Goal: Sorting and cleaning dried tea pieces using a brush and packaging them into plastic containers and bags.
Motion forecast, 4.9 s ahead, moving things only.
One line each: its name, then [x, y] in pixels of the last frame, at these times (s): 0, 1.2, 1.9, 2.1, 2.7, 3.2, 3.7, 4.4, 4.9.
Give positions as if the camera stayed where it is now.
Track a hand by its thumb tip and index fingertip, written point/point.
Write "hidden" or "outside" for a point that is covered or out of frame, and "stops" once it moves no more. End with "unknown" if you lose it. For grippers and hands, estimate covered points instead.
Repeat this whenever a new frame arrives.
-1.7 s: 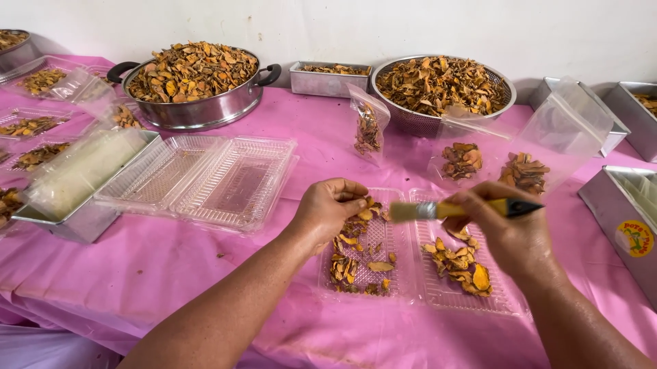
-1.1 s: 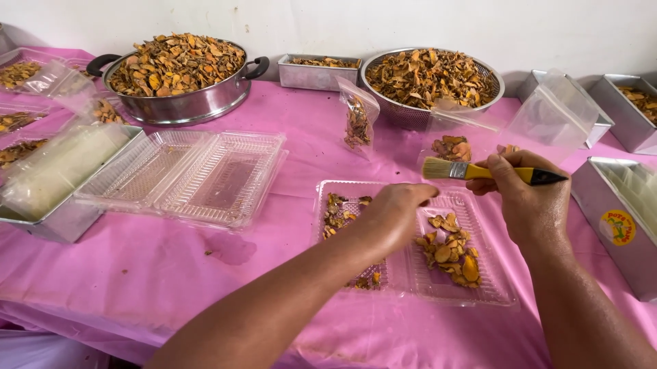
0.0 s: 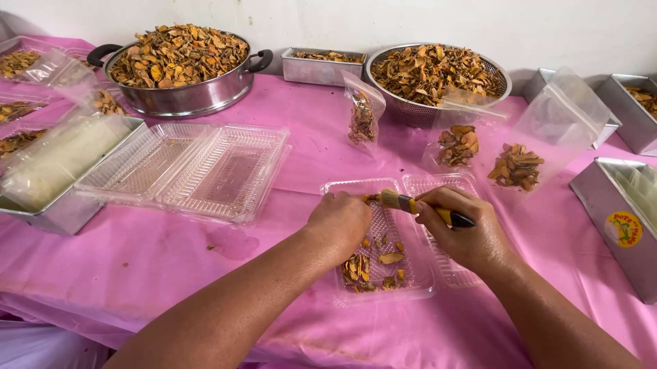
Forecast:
yellow-handled paintbrush: [428, 209] [437, 208] [438, 217] [458, 196] [463, 191] [458, 197] [455, 199] [452, 203] [489, 177]
pinch of dried tea pieces: hidden [367, 214] [377, 203] [372, 209] [372, 204] [370, 200] [375, 196] [371, 199] [376, 195]
left hand: [350, 224]/[352, 224] [356, 220]/[371, 217] [372, 213]/[375, 204] [375, 215]/[376, 204] [369, 209]/[374, 194] [365, 205]/[369, 191] [367, 197]/[372, 185] [369, 200]/[373, 189] [371, 196]/[373, 183]
right hand: [419, 204]/[420, 214] [422, 201]/[422, 209] [435, 202]/[432, 209] [456, 183]/[449, 183] [467, 174]/[462, 188] [452, 184]/[446, 192] [453, 184]/[451, 194] [451, 190]/[446, 201] [488, 162]/[482, 174]

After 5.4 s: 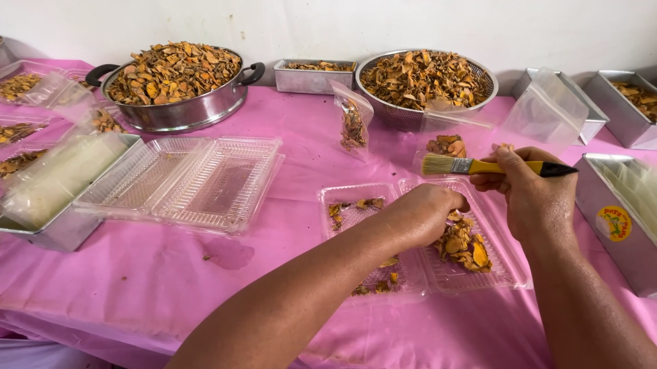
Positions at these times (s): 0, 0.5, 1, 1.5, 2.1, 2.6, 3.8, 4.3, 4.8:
yellow-handled paintbrush: [498, 167] [439, 197] [437, 198] [438, 198] [438, 198] [443, 196] [464, 186] [466, 185] [454, 186]
clear clamshell container with tea pieces: [413, 238] [410, 232] [410, 229] [410, 229] [410, 229] [414, 223] [413, 224] [421, 224] [407, 232]
pinch of dried tea pieces: hidden hidden hidden hidden hidden hidden [394, 200] [404, 201] [370, 193]
left hand: [433, 217]/[464, 213] [358, 208]/[362, 212] [370, 202]/[376, 202] [377, 203]/[381, 206] [384, 204]/[390, 209] [387, 205]/[387, 208] [386, 207]/[390, 208] [394, 212]/[396, 214] [372, 195]/[376, 189]
right hand: [495, 145]/[491, 159] [428, 189]/[430, 194] [422, 189]/[422, 194] [423, 188]/[422, 192] [424, 188]/[423, 192] [426, 187]/[427, 193] [453, 172]/[448, 178] [456, 170]/[450, 176] [451, 175]/[446, 178]

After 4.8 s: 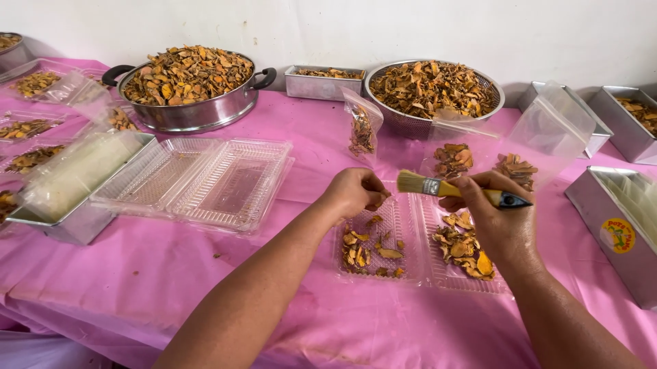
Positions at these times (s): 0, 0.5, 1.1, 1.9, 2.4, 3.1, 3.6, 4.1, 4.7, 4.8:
yellow-handled paintbrush: [463, 192] [463, 197] [506, 176] [484, 185] [472, 191] [442, 215] [517, 168] [506, 173] [419, 222] [417, 223]
pinch of dried tea pieces: [379, 197] [387, 206] [467, 225] hidden hidden hidden hidden hidden hidden hidden
pinch of dried tea pieces: hidden hidden hidden hidden [369, 225] [362, 209] [401, 204] [447, 220] hidden hidden
left hand: [381, 199]/[384, 193] [387, 207]/[386, 199] [453, 239]/[467, 234] [347, 258]/[359, 265] [361, 229]/[382, 217] [359, 210]/[355, 188] [396, 204]/[398, 183] [445, 214]/[456, 216] [362, 214]/[362, 206] [363, 217]/[360, 208]
right hand: [460, 180]/[456, 183] [459, 182]/[453, 188] [502, 153]/[500, 167] [483, 166]/[482, 179] [472, 175]/[464, 185] [435, 197]/[429, 206] [518, 151]/[517, 164] [505, 154]/[501, 167] [413, 222]/[414, 226] [411, 223]/[414, 227]

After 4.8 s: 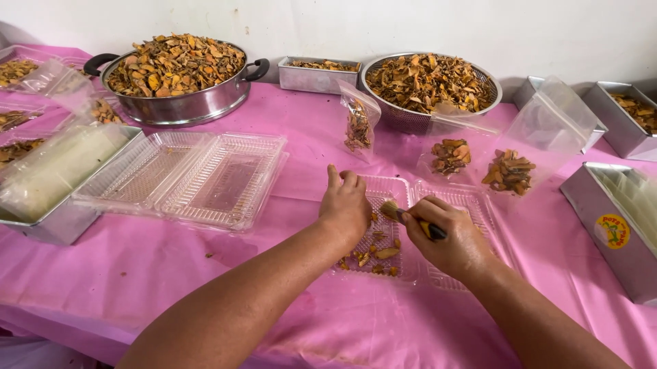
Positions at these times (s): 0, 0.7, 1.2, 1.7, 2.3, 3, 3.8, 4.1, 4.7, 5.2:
yellow-handled paintbrush: [413, 220] [409, 219] [410, 219] [428, 212] [430, 228] [465, 201] [491, 180] [477, 188] stops
pinch of dried tea pieces: hidden hidden hidden [386, 247] [368, 201] [372, 202] [454, 213] hidden hidden hidden
left hand: [357, 214]/[354, 204] [366, 241]/[366, 244] [375, 276]/[372, 259] [379, 247]/[380, 245] [369, 208]/[371, 203] [371, 207]/[372, 203] [431, 215]/[447, 197] [364, 238]/[375, 225] [366, 221]/[369, 219] [373, 227]/[373, 229]
right hand: [407, 220]/[409, 225] [402, 216]/[406, 220] [403, 214]/[406, 220] [416, 205]/[416, 211] [419, 216]/[414, 219] [460, 189]/[456, 194] [489, 161]/[485, 177] [471, 172]/[466, 179] [465, 173]/[459, 180] [465, 174]/[459, 179]

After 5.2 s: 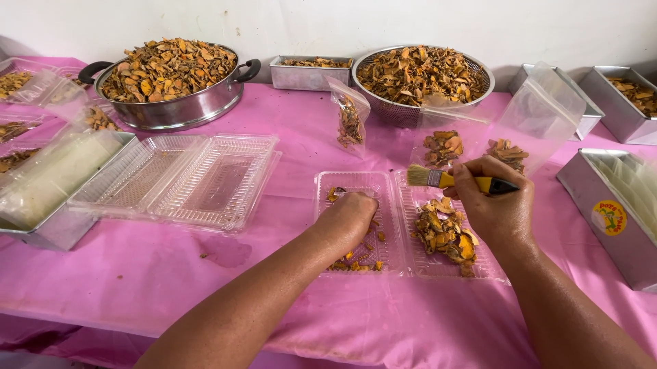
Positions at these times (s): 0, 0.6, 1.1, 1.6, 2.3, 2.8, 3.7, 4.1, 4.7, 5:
yellow-handled paintbrush: [462, 181] [451, 183] [475, 171] [412, 213] [390, 218] [395, 215] [397, 214] [412, 204] [427, 206] [440, 201]
pinch of dried tea pieces: hidden hidden hidden hidden hidden hidden [356, 252] [359, 251] [367, 208] [369, 197]
left hand: [367, 223]/[367, 225] [369, 177]/[367, 168] [407, 224]/[420, 224] [357, 260]/[361, 250] [349, 217]/[347, 207] [357, 244]/[365, 255] [354, 263]/[374, 257] [353, 253]/[370, 251] [369, 201]/[369, 193] [368, 200]/[370, 192]
right hand: [453, 166]/[448, 171] [440, 173]/[439, 178] [471, 155]/[472, 169] [402, 210]/[404, 213] [386, 235]/[387, 233] [387, 232]/[390, 229] [387, 220]/[388, 220] [400, 204]/[396, 194] [421, 199]/[411, 203] [432, 193]/[422, 198]

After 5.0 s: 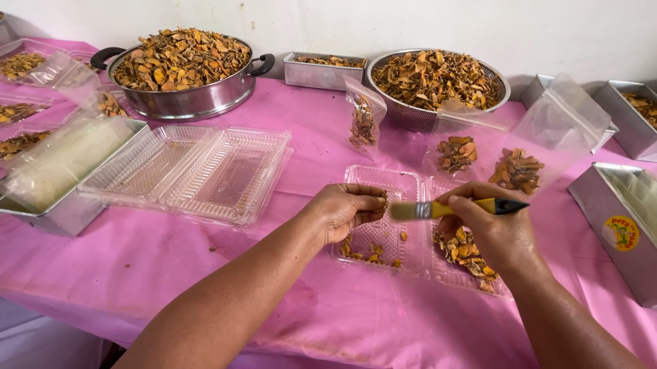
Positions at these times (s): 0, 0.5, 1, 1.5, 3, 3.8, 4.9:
yellow-handled paintbrush: [458, 208] [491, 183] [497, 177] [444, 202] [420, 214] [420, 213] [464, 198]
pinch of dried tea pieces: [383, 200] [394, 197] [454, 217] hidden hidden hidden hidden
pinch of dried tea pieces: hidden hidden hidden hidden [393, 266] [378, 265] [379, 220]
left hand: [382, 203]/[384, 195] [391, 202]/[395, 193] [448, 221]/[465, 221] [388, 249]/[404, 245] [390, 254]/[393, 258] [373, 273]/[397, 278] [378, 233]/[382, 226]
right hand: [450, 200]/[440, 203] [487, 175]/[484, 179] [492, 169]/[486, 172] [430, 200]/[424, 197] [411, 214]/[411, 214] [409, 214]/[410, 213] [457, 191]/[447, 188]

